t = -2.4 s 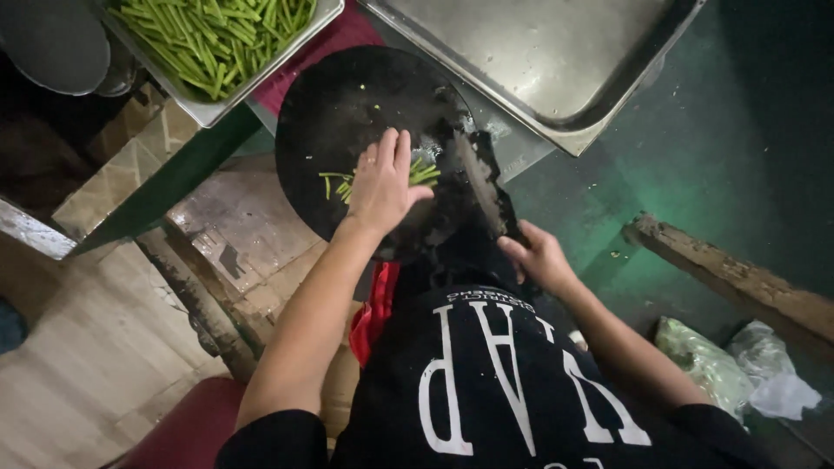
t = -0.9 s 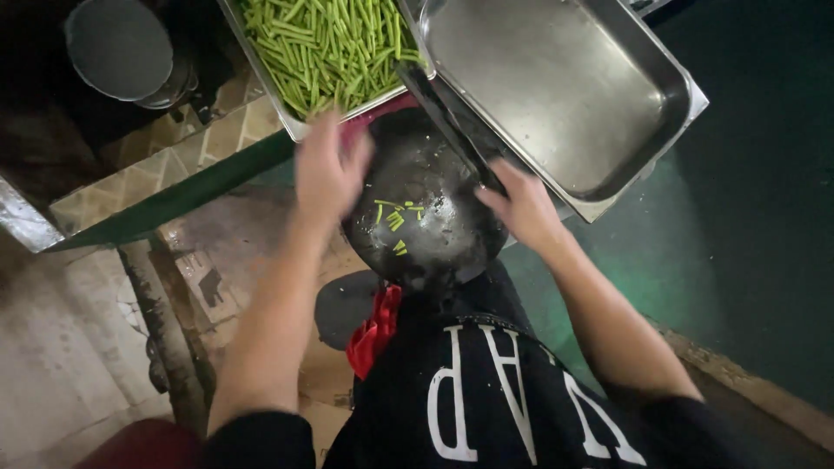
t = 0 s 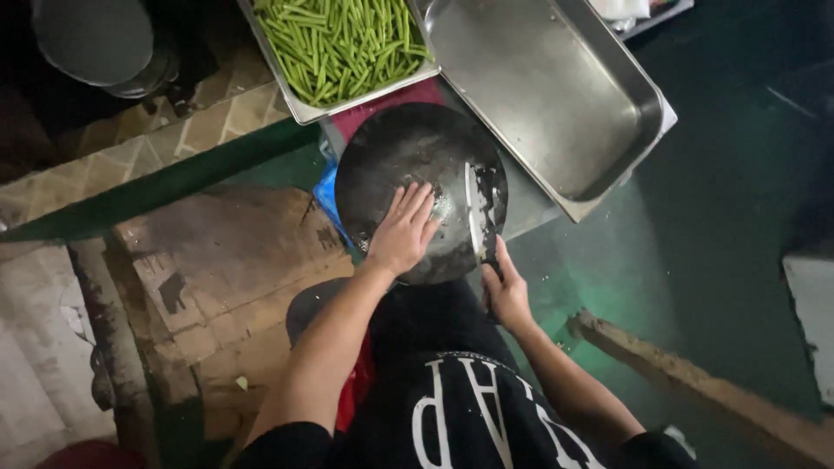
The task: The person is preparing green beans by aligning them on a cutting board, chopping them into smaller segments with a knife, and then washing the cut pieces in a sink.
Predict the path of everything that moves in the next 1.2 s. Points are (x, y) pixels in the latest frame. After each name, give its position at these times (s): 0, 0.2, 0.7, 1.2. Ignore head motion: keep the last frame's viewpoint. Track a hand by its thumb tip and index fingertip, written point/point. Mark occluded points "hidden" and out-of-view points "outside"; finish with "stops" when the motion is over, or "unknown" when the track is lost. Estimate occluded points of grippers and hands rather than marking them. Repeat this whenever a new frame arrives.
dark-bladed kitchen knife: (483, 212) (459, 218) (449, 194) (437, 166)
left hand: (440, 220)/(432, 191) (435, 206)/(426, 184) (420, 206)/(411, 189) (344, 215)/(355, 214)
right hand: (485, 267)/(498, 235) (475, 267)/(483, 234) (462, 287)/(455, 247) (487, 218)/(467, 194)

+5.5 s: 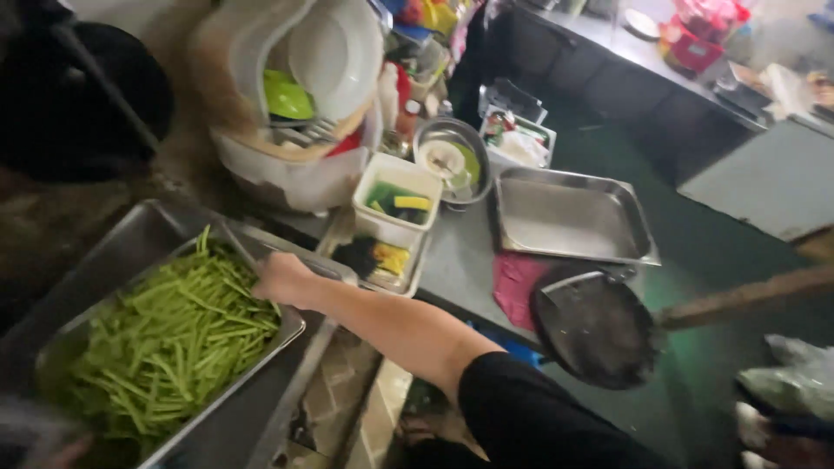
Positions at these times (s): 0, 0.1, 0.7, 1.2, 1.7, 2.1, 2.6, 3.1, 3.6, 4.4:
metal tray of green beans: (167, 345) (172, 354) outside outside outside outside outside outside outside (134, 440)
right hand: (256, 294)/(270, 290) (244, 299)/(253, 294) (150, 374)/(148, 365) (125, 418)/(121, 408) (292, 316)/(297, 311) (287, 316)/(293, 313) (293, 313)/(299, 308) (293, 309)/(299, 307) (286, 313)/(295, 309) (292, 317)/(295, 312)

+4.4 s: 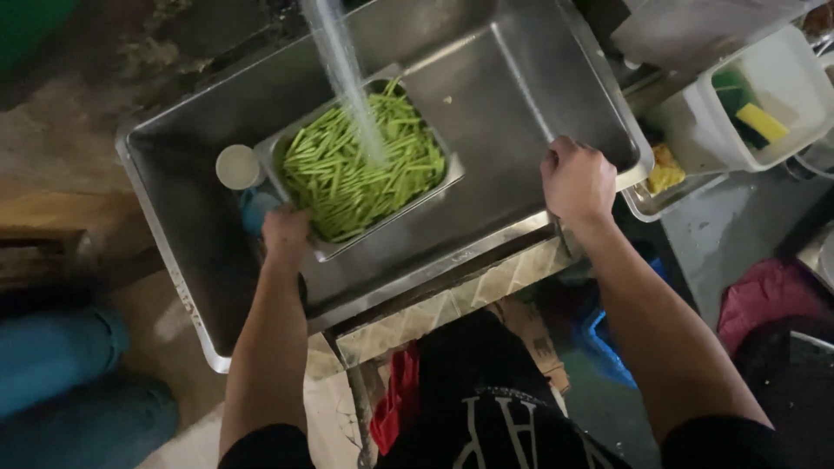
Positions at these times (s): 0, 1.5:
metal tray of green beans: (361, 163) (347, 184)
left hand: (306, 217)/(301, 219) (295, 231)/(297, 237)
right hand: (551, 161)/(554, 158) (434, 163)/(451, 161)

